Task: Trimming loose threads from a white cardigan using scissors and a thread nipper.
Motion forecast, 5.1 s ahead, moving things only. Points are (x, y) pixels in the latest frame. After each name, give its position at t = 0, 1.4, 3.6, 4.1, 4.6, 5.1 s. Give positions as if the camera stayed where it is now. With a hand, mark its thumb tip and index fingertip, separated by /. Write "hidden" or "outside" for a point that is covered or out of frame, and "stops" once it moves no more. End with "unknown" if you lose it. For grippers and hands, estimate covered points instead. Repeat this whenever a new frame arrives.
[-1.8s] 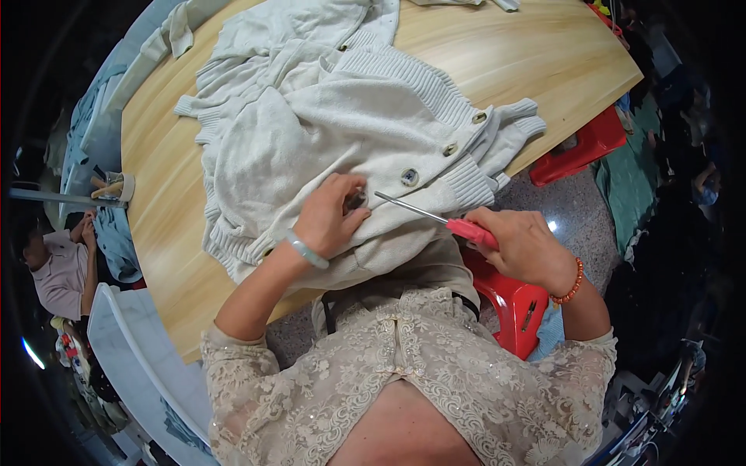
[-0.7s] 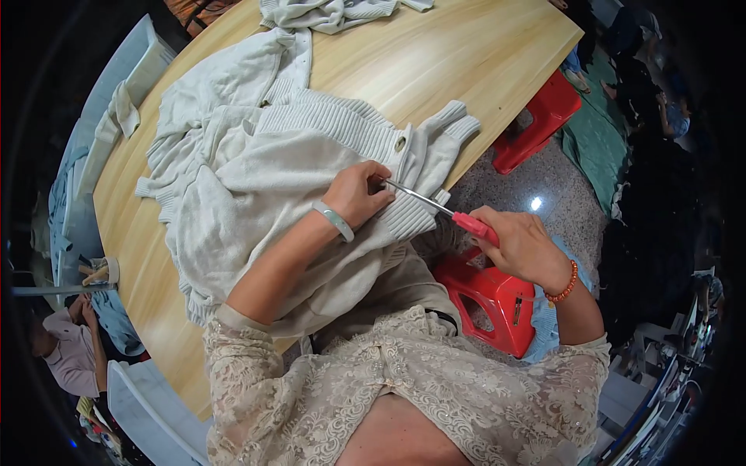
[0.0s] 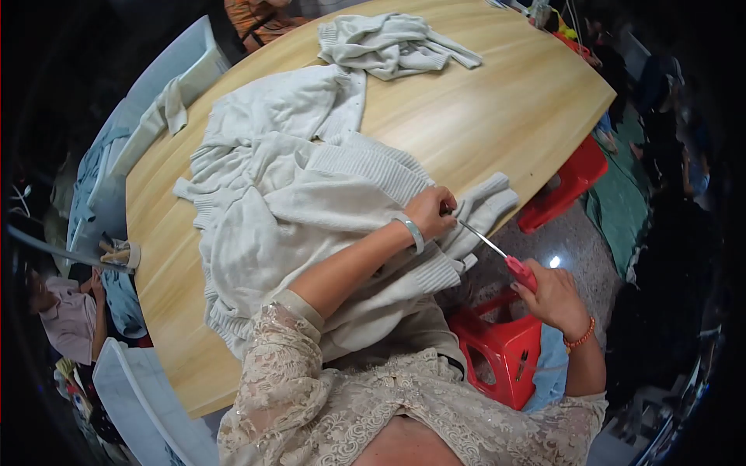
red air blow gun with metal nozzle: (516, 268) (466, 189) (494, 12) (443, 142) (487, 187) (450, 200)
white buttoned cardigan: (326, 233) (342, 303) stops
white buttoned cardigan: (286, 111) (194, 140) outside (285, 135) (281, 145) (298, 204)
left hand: (453, 221)/(449, 206) (140, 147)/(135, 127) unknown
right hand: (517, 287)/(522, 271) (458, 203)/(468, 195) (470, 25)/(485, 24) (457, 156)/(463, 146) (508, 203)/(507, 187) (472, 211)/(473, 201)

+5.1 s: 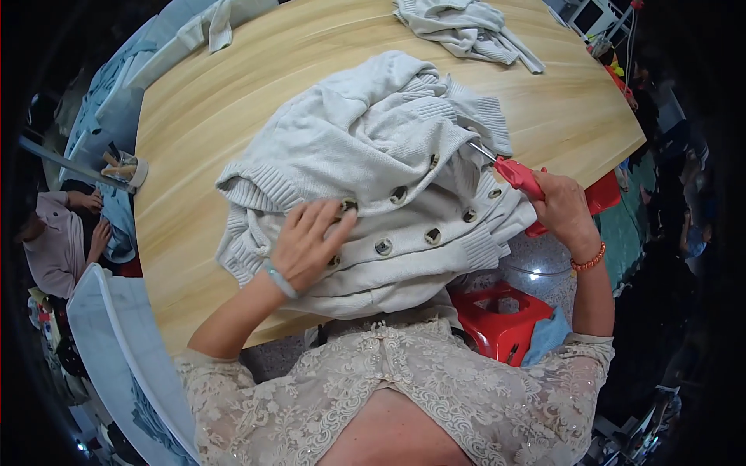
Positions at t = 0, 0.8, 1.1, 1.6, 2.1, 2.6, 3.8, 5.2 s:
red air blow gun with metal nozzle: (515, 175) (494, 87) (403, 133) (367, 130) (557, 121) (510, 152) (386, 260) (389, 267)
white buttoned cardigan: (356, 140) (377, 108) (369, 106) (382, 96) (331, 167) (355, 176) (337, 170) (361, 175)
left hand: (331, 233)/(343, 206) (324, 163)/(328, 114) (348, 207)/(359, 167) (334, 193)/(342, 162) (141, 251)/(139, 228) (233, 250)/(234, 248) (461, 228)/(473, 203) (275, 206)/(294, 192)
right hand: (533, 190)/(535, 181) (498, 105)/(492, 93) (416, 159)/(426, 139) (394, 149)/(397, 133) (551, 143)/(548, 124) (518, 173)/(526, 171) (416, 269)/(414, 250) (418, 272)/(420, 258)

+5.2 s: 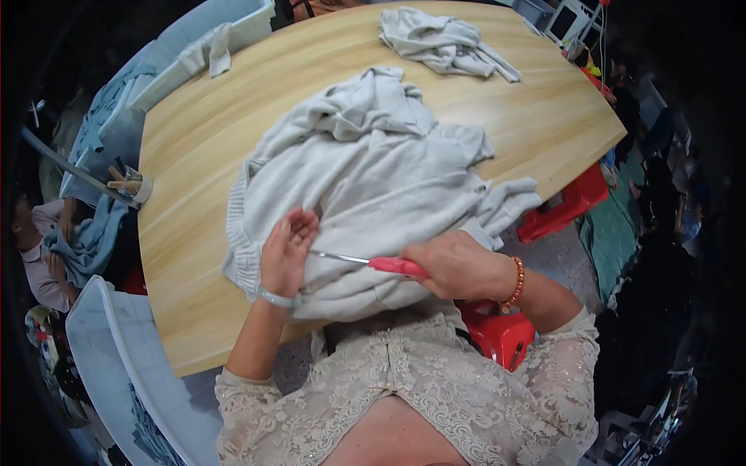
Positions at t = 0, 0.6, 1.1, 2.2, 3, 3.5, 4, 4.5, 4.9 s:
red air blow gun with metal nozzle: (392, 266) (402, 107) (392, 59) (506, 155) (396, 305) (440, 285) (431, 294) (463, 290) (488, 280)
white buttoned cardigan: (361, 186) (338, 175) (340, 157) (361, 185) (342, 194) (351, 188) (370, 181) (383, 180) (387, 171)
left hand: (284, 216)/(301, 204) (265, 150)/(263, 143) (339, 245)/(327, 202) (263, 271)/(273, 258) (297, 286)/(288, 278) (329, 263)/(329, 254) (334, 261)/(329, 249) (376, 247)/(371, 234) (415, 240)/(414, 233)
right hand: (419, 268)/(419, 255) (401, 122)/(422, 128) (386, 78)/(406, 81) (512, 167)/(523, 169) (406, 313)/(403, 298) (445, 296)/(452, 281) (450, 307)/(446, 287) (478, 303)/(479, 287) (495, 288)/(493, 269)

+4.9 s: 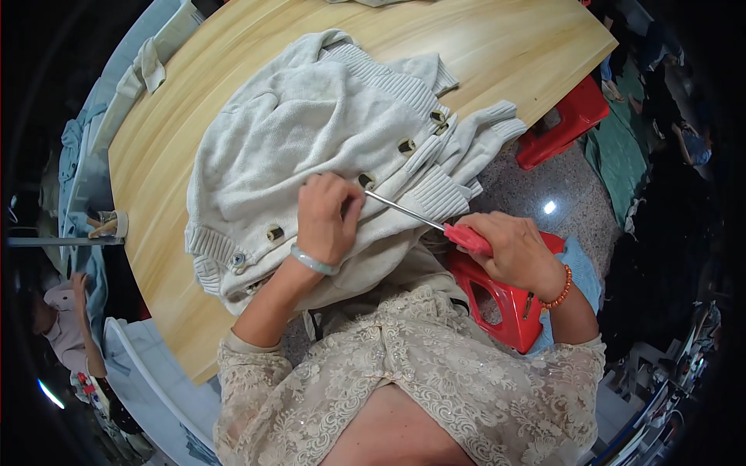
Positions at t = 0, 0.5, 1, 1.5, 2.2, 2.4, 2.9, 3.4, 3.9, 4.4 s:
red air blow gun with metal nozzle: (464, 236) (491, 230) (402, 130) (488, 140) (488, 181) (480, 193) (377, 294) (358, 301) (373, 296) (373, 296)
small black thread nipper: (527, 306) (527, 306) (527, 306) (527, 306) (527, 306) (527, 306) (527, 306) (527, 306) (527, 306) (530, 287)
white buttoned cardigan: (309, 140) (297, 131) (297, 149) (281, 155) (305, 174) (310, 168) (300, 135) (288, 143) (317, 127) (296, 151)
left hand: (363, 207)/(358, 201) (357, 200)/(355, 175) (242, 244)/(238, 216) (210, 288)/(212, 269) (343, 260)/(348, 241) (349, 240)/(340, 227) (332, 201)/(326, 196) (332, 199)/(333, 202) (337, 192)/(341, 191) (334, 208)/(333, 206)
right hand: (470, 249)/(464, 226) (492, 242)/(491, 221) (418, 145)/(413, 121) (498, 146)/(481, 128) (490, 186)/(477, 168) (484, 199)/(467, 177) (409, 284)/(409, 278) (383, 312)/(382, 287) (523, 293)/(539, 290) (524, 286)/(529, 287)

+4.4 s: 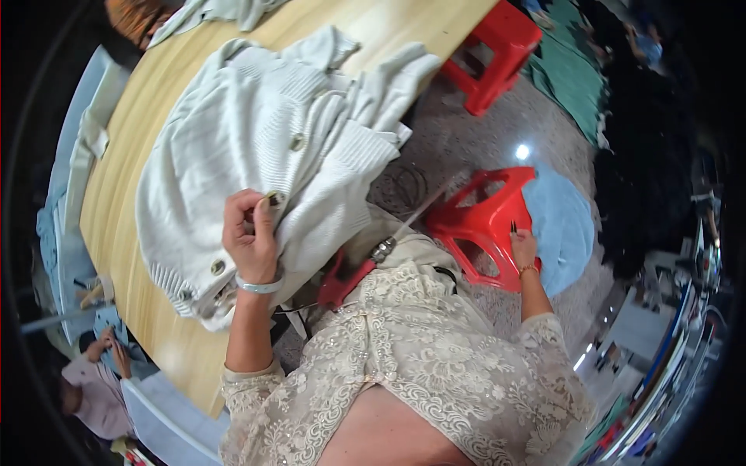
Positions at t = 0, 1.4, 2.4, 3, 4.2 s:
red air blow gun with metal nozzle: (339, 283) (339, 283) (339, 283) (343, 296) (372, 261)
small black thread nipper: (514, 230) (303, 183) (515, 223) (514, 234) (514, 234)
white buttoned cardigan: (227, 163) (227, 188) (227, 188) (227, 188) (241, 170)
left hand: (264, 202)/(263, 200) (303, 232)/(300, 229) outside outside (266, 264)/(265, 245)
right hand: (510, 232)/(516, 231) (322, 200)/(326, 182) (514, 221)/(519, 214) (377, 290)/(349, 283) (405, 257)/(387, 239)

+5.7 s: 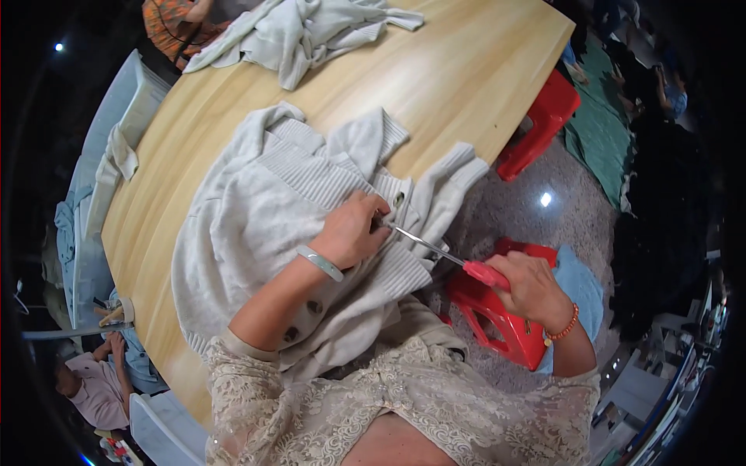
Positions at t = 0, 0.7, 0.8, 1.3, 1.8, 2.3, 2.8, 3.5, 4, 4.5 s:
red air blow gun with metal nozzle: (483, 274) (486, 229) (468, 190) (286, 22) (296, 58) (400, 36) (296, 19) (264, 119) (281, 93) (236, 163)
white buttoned cardigan: (286, 35) (286, 35) (286, 35) (286, 35) (282, 45) (331, 76) (313, 87) (307, 153) (295, 172) (258, 214)
left hand: (384, 225)/(381, 205) (392, 226)/(394, 200) (392, 223)/(394, 197) (398, 227)/(398, 206) (402, 225)/(402, 207) (140, 380)/(271, 332) (166, 249)/(239, 192) (256, 139)/(227, 120) (163, 156)/(167, 125) (152, 325)/(141, 305)
right hand: (497, 283)/(491, 264) (487, 239)/(494, 230) (475, 201)/(488, 200) (284, 52)/(310, 39) (346, 73)/(346, 67) (411, 72)/(426, 57) (313, 40)/(327, 31) (333, 142)/(340, 139) (318, 117)/(331, 107) (301, 165)/(296, 146)

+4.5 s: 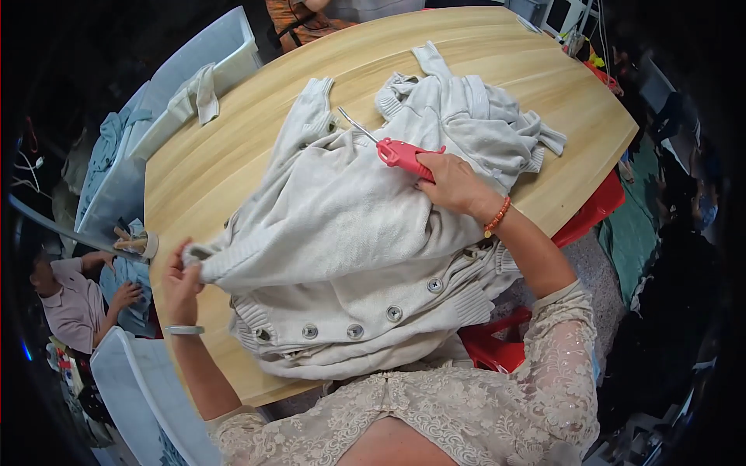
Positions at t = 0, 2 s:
red air blow gun with metal nozzle: (402, 156) (471, 251)
white buttoned cardigan: (350, 210) (379, 267)
left hand: (195, 262)/(191, 239) (325, 250)/(316, 218)
right hand: (420, 184)/(422, 167) (491, 277)/(492, 266)

